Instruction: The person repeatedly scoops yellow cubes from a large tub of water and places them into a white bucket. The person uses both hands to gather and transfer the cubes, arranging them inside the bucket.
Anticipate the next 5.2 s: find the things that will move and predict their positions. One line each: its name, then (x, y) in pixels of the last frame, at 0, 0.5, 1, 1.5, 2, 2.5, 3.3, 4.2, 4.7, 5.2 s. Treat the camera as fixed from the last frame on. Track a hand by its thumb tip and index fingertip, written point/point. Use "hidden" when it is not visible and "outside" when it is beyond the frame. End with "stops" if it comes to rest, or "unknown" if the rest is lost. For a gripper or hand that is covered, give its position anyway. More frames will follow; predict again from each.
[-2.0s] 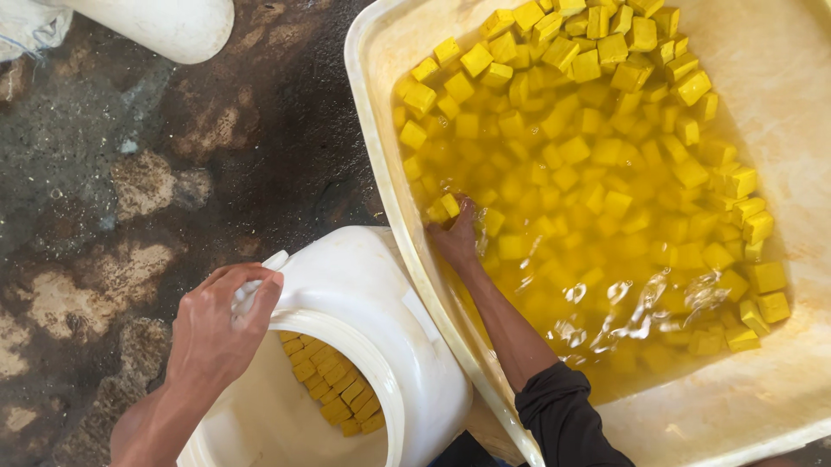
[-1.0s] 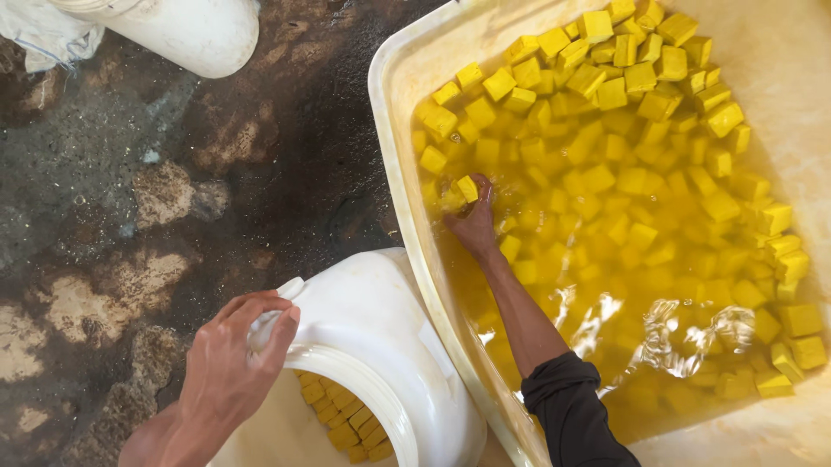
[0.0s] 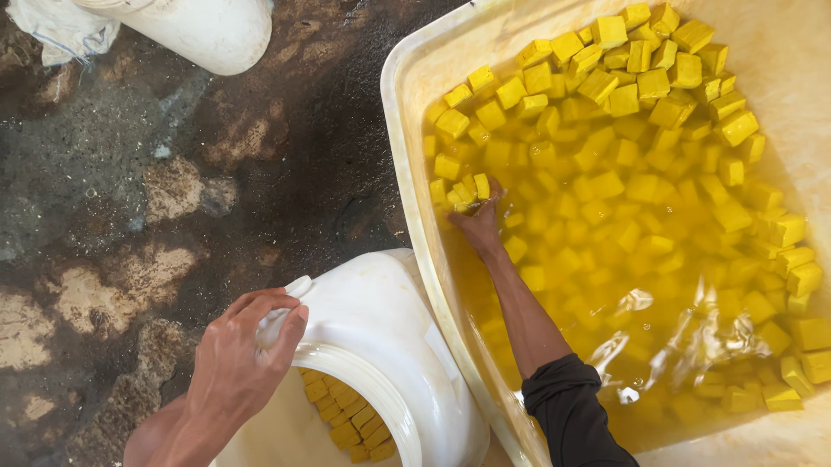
white plastic bucket with handles: (357, 376) (357, 377) (348, 418) stops
handful of yellow cubes: (467, 192) (470, 193) (610, 230) (350, 458) hidden hidden hidden hidden hidden hidden
left hand: (302, 314)/(294, 310) (303, 310)/(296, 307) (338, 306)/(323, 283) (155, 288)/(172, 288) (114, 343)/(132, 338) (113, 384)/(132, 373) (108, 397)/(126, 377) (100, 394)/(119, 367) (85, 396)/(103, 363) (85, 268)/(105, 240)
right hand: (449, 211)/(486, 173) (446, 210)/(491, 182) (652, 232)/(614, 207) outside/(351, 400) outside/(385, 459) outside (376, 440)/(385, 418) (369, 435)/(381, 420) (376, 466)/(389, 455) (367, 446)/(382, 432)

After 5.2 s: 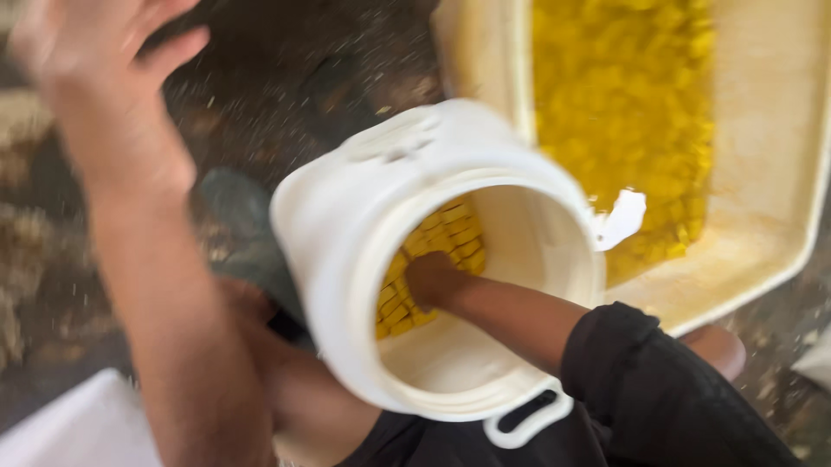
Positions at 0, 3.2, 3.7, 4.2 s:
handful of yellow cubes: hidden (633, 213) (647, 208) (651, 199)
right hand: (403, 309)/(410, 297) (615, 226)/(645, 205) (630, 207)/(664, 203) (658, 202)/(661, 198)

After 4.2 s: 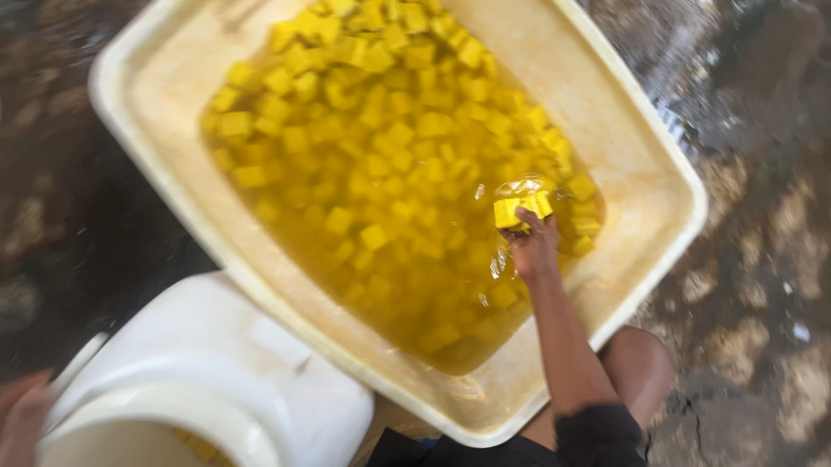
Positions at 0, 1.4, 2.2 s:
right hand: (523, 212)/(537, 200) (265, 413)/(237, 388) outside/(207, 450)

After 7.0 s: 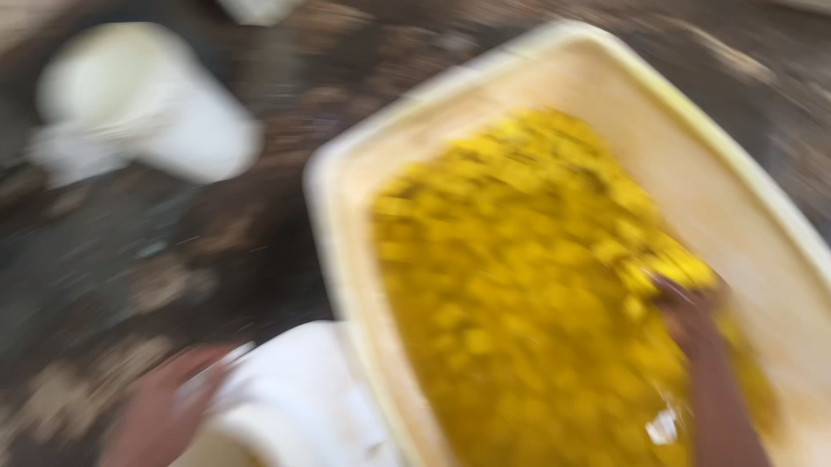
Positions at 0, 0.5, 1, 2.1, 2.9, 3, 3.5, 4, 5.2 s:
white plastic bucket with handles: (299, 409) (241, 461) outside stops
handful of yellow cubes: (673, 269) (569, 323) (404, 411) hidden hidden hidden hidden hidden hidden
left hand: (227, 355)/(230, 348) (270, 331)/(263, 324) (169, 349)/(184, 337) (81, 346)/(129, 319) (76, 350)/(121, 322) (72, 351)/(119, 323) (76, 347)/(120, 318) (78, 348)/(121, 318) (282, 376)/(271, 365)

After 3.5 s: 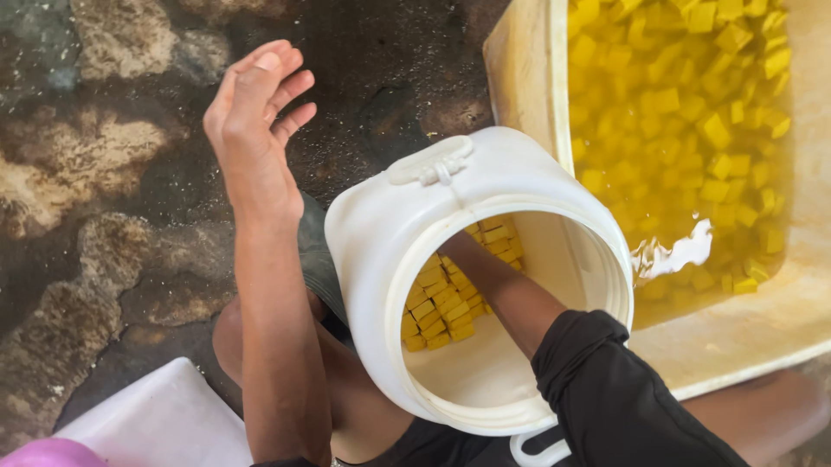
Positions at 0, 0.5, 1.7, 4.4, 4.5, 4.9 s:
left hand: (263, 66)/(281, 42) (259, 69)/(278, 43) (375, 183)/(357, 170) unknown
right hand: (394, 216)/(393, 201) (386, 216)/(386, 203) (684, 43)/(706, 23) (628, 13)/outside (636, 15)/outside (641, 34)/outside

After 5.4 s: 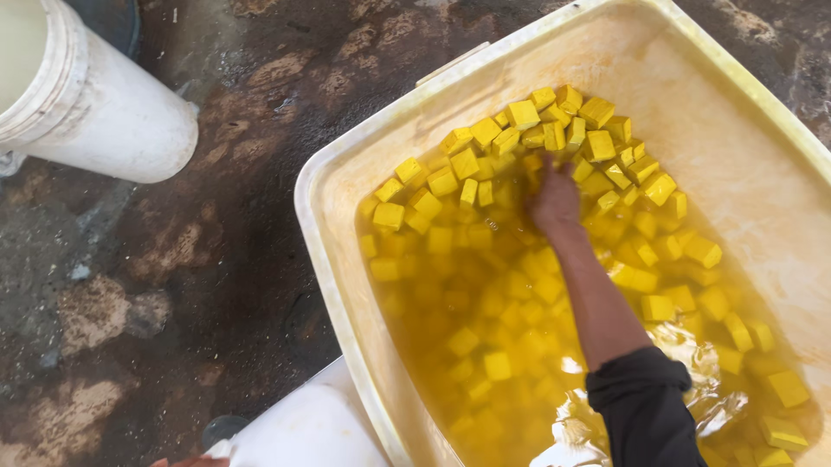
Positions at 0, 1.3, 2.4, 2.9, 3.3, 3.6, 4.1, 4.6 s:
white plastic bucket with handles: (312, 428) outside outside outside outside outside outside (310, 455)
handful of yellow cubes: (535, 175) outside hidden hidden hidden hidden hidden hidden
left hand: outside/(236, 461) outside unknown
right hand: (529, 200)/(544, 155) outside outside outside outside outside (534, 215)/(531, 193) (541, 243)/(537, 222)

